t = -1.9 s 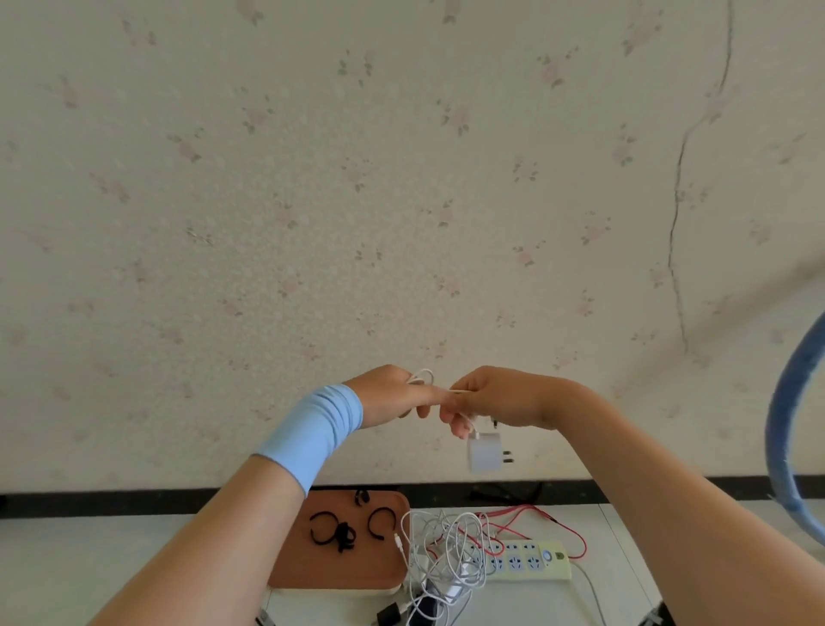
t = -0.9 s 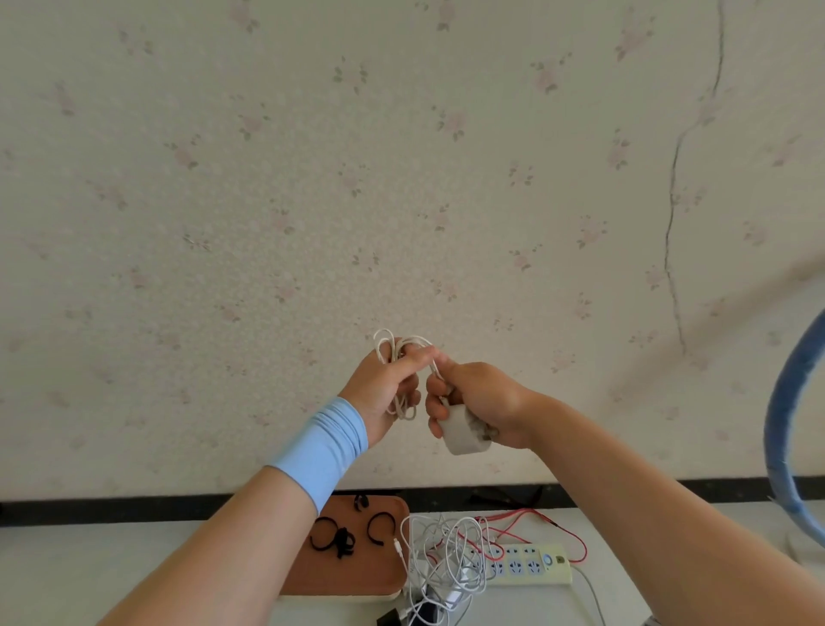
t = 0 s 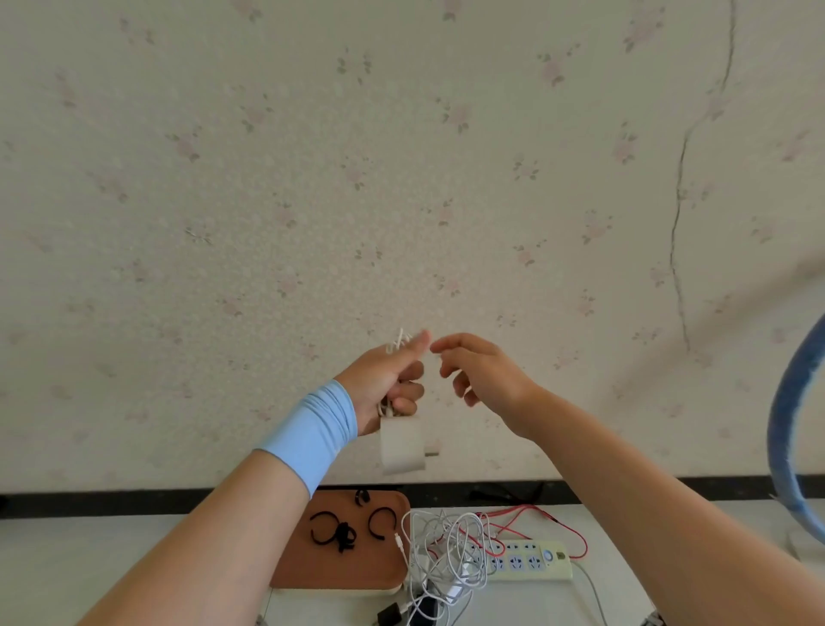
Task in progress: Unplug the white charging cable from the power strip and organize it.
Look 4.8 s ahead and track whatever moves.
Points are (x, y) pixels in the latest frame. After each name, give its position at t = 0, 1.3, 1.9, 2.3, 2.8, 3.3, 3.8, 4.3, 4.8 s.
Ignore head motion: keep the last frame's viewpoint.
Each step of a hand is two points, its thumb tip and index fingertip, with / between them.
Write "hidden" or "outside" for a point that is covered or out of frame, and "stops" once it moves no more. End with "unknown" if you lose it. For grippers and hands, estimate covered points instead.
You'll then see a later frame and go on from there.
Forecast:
small white charger with cable: (401, 428) (387, 409) (354, 453) (339, 461) (335, 451) (321, 467) (312, 490) (301, 505) (305, 511)
left hand: (432, 337)/(433, 352) (380, 353)/(389, 362) (387, 435)/(397, 412) (372, 437)/(375, 418) (374, 425)/(375, 433) (338, 436)/(337, 447) (323, 463)/(324, 472) (314, 479)/(313, 489) (318, 484)/(322, 494)
right hand: (445, 352)/(431, 351) (400, 414)/(396, 420) (362, 364)/(377, 398) (341, 386)/(353, 417) (365, 400)/(371, 411) (367, 409)/(373, 429) (385, 489)/(375, 492) (368, 498)/(358, 503) (343, 521)/(356, 522)

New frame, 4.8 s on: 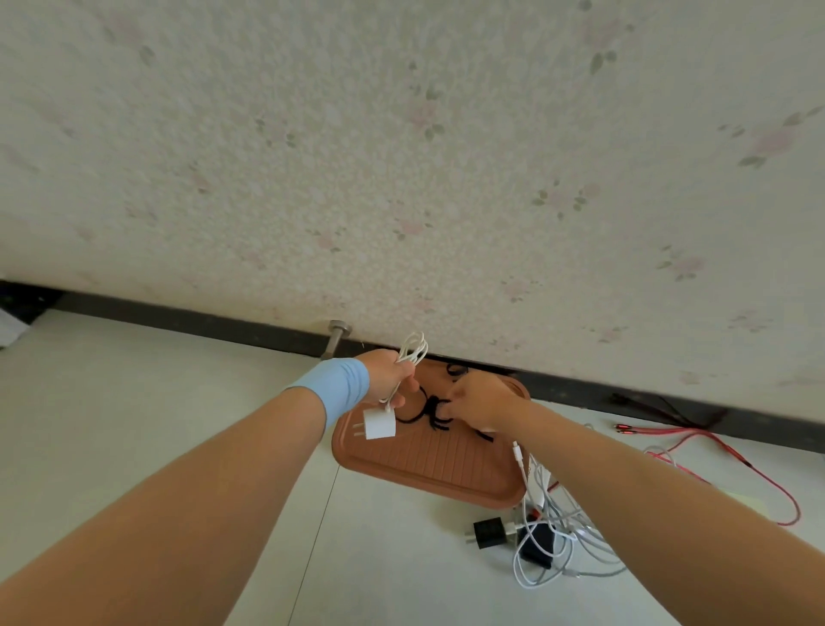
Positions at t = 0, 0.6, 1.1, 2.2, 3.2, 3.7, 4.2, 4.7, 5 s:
small white charger with cable: (389, 398) (398, 398) (404, 396) (512, 314) outside hidden outside outside outside
black velcro cable tie: (437, 413) (459, 369) (463, 374) (613, 184) hidden hidden outside outside outside
black velcro cable tie: (429, 405) (415, 379) (425, 379) (414, 394) stops
left hand: (411, 364)/(414, 376) (413, 361)/(410, 375) (420, 363)/(420, 373) (531, 254)/(540, 288) unknown
right hand: (440, 412)/(460, 421) (465, 357)/(457, 371) (479, 368)/(483, 378) (617, 162)/(580, 197) unknown

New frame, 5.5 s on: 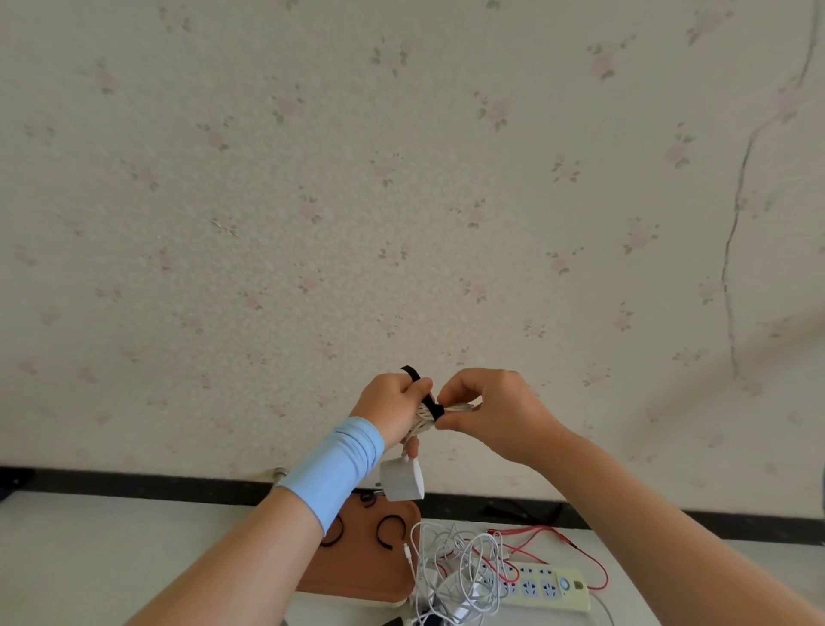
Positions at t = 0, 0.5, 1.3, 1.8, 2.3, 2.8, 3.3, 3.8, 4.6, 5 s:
small white charger with cable: (411, 445) (416, 442) (419, 437) (415, 436) (407, 445) (411, 443) (427, 428) (400, 409) (322, 469) (333, 577)
black velcro cable tie: (429, 403) (433, 408) (439, 415) (439, 414) (437, 417) (435, 412) (440, 401) (409, 386) (323, 462) (319, 583)
left hand: (425, 378)/(419, 408) (433, 384)/(432, 414) (443, 395)/(441, 405) (442, 395)/(428, 389) (436, 403)/(439, 411) (435, 396)/(437, 408) (432, 387)/(435, 404) (405, 390)/(413, 396) (320, 470)/(322, 451) (310, 578)/(322, 577)
right hand: (438, 419)/(440, 404) (442, 418)/(453, 407) (449, 418)/(450, 416) (448, 413)/(448, 408) (438, 397)/(440, 398) (440, 407)/(436, 404) (440, 389)/(444, 376) (392, 454)/(393, 440) (358, 499)/(365, 472) (359, 600)/(366, 581)

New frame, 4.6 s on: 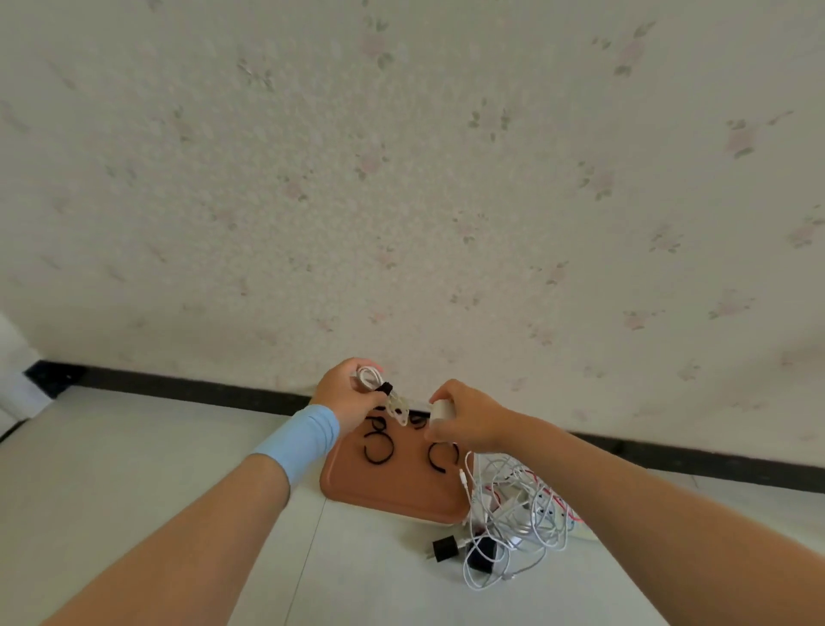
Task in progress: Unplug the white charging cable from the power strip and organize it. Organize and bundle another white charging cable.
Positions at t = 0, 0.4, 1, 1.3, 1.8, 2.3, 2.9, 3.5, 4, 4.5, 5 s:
small white charger with cable: (397, 403) (399, 512) (378, 542) (405, 552) (405, 552) (405, 552) (405, 552) (405, 552) (405, 552) (405, 552) hidden
black velcro cable tie: (385, 388) (376, 504) (356, 543) (359, 541) stops
large white charger with cable: (509, 519) (509, 519) (509, 519) (509, 519) (512, 514) (520, 509) (516, 493) (547, 450) (613, 376) (613, 261) (546, 230)
left hand: (382, 398)/(383, 376) (366, 501)/(378, 500) (341, 545)/(359, 536) (394, 512)/(398, 510) (481, 501)/(492, 491) (464, 546)/(474, 544) (480, 517)/(492, 518) (547, 470)/(532, 430) (600, 428)/(592, 381) (609, 264)/(605, 257) (556, 215)/(542, 243)
right hand: (427, 432)/(431, 402) (421, 529)/(425, 508) (404, 566)/(393, 540) (428, 528)/(414, 527) (568, 500)/(548, 483) (508, 543)/(494, 534) (528, 536)/(508, 502) (546, 471)/(530, 425) (586, 398)/(595, 345) (606, 373)/(598, 367) (638, 354)/(590, 298)

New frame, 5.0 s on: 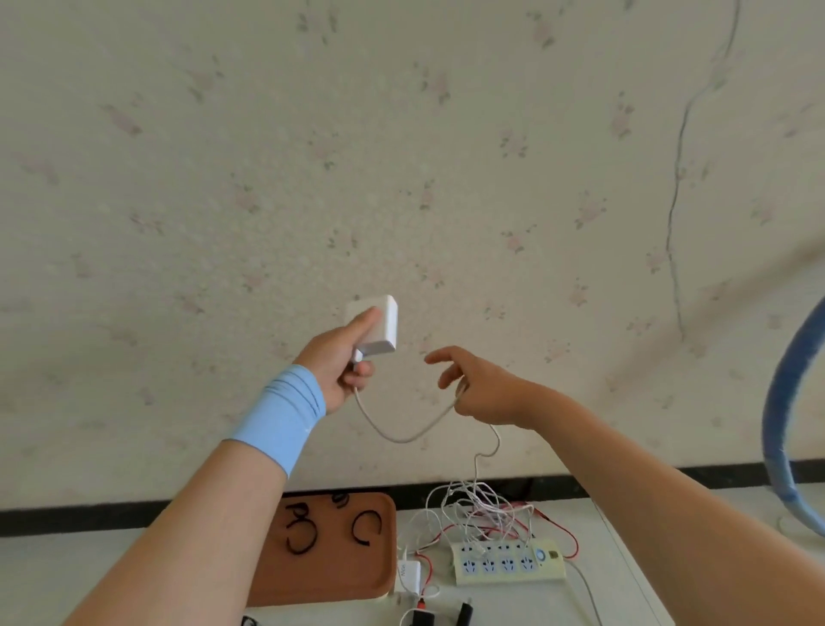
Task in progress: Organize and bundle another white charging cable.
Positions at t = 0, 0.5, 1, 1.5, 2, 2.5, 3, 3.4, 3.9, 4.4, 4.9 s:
large white charger with cable: (374, 325) (420, 352) (466, 326) (446, 382) (450, 385) (480, 324) (460, 409) (470, 352) (507, 321) (460, 378) (495, 321)
left hand: (379, 313)/(376, 333) (418, 344)/(414, 352) (440, 397)/(428, 398) (394, 308)/(404, 323) (371, 284)/(395, 298) (434, 413)/(453, 413) (387, 309)/(398, 306) (387, 345)/(411, 358) (433, 377)/(445, 394) (369, 314)/(390, 311) (444, 389)/(457, 404)
right hand: (464, 404)/(428, 366) (463, 400)/(431, 331) (464, 314)/(462, 318) (440, 419)/(441, 371) (423, 393)/(411, 391) (456, 317)/(453, 322) (441, 418)/(423, 419) (442, 343)/(435, 346) (490, 304)/(465, 312) (437, 385)/(422, 388) (481, 299)/(455, 313)

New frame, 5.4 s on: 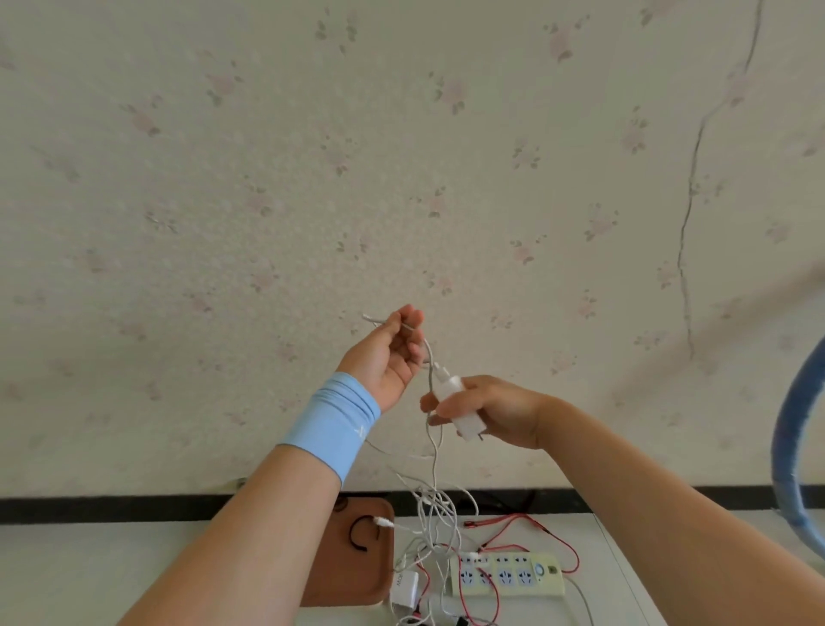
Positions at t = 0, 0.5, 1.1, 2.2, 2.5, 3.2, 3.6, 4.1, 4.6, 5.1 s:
large white charger with cable: (459, 407) (500, 335) (516, 328) (499, 360) (518, 344) (508, 337) (485, 377) (499, 343) (511, 334) (499, 349)
left hand: (401, 318)/(414, 313) (440, 419)/(451, 410) (471, 433)/(466, 441) (452, 394)/(454, 396) (427, 361)/(439, 357) (454, 405)/(466, 405) (420, 337)/(423, 329) (465, 401)/(467, 402) (389, 452)/(382, 447) (450, 373)/(456, 389)
right hand: (439, 410)/(423, 408) (483, 319)/(456, 327) (501, 308)/(473, 312) (474, 348)/(472, 352) (489, 333)/(497, 336) (488, 321)/(478, 323) (463, 377)/(442, 385) (476, 335)/(456, 335) (491, 319)/(478, 317) (479, 333)/(463, 341)

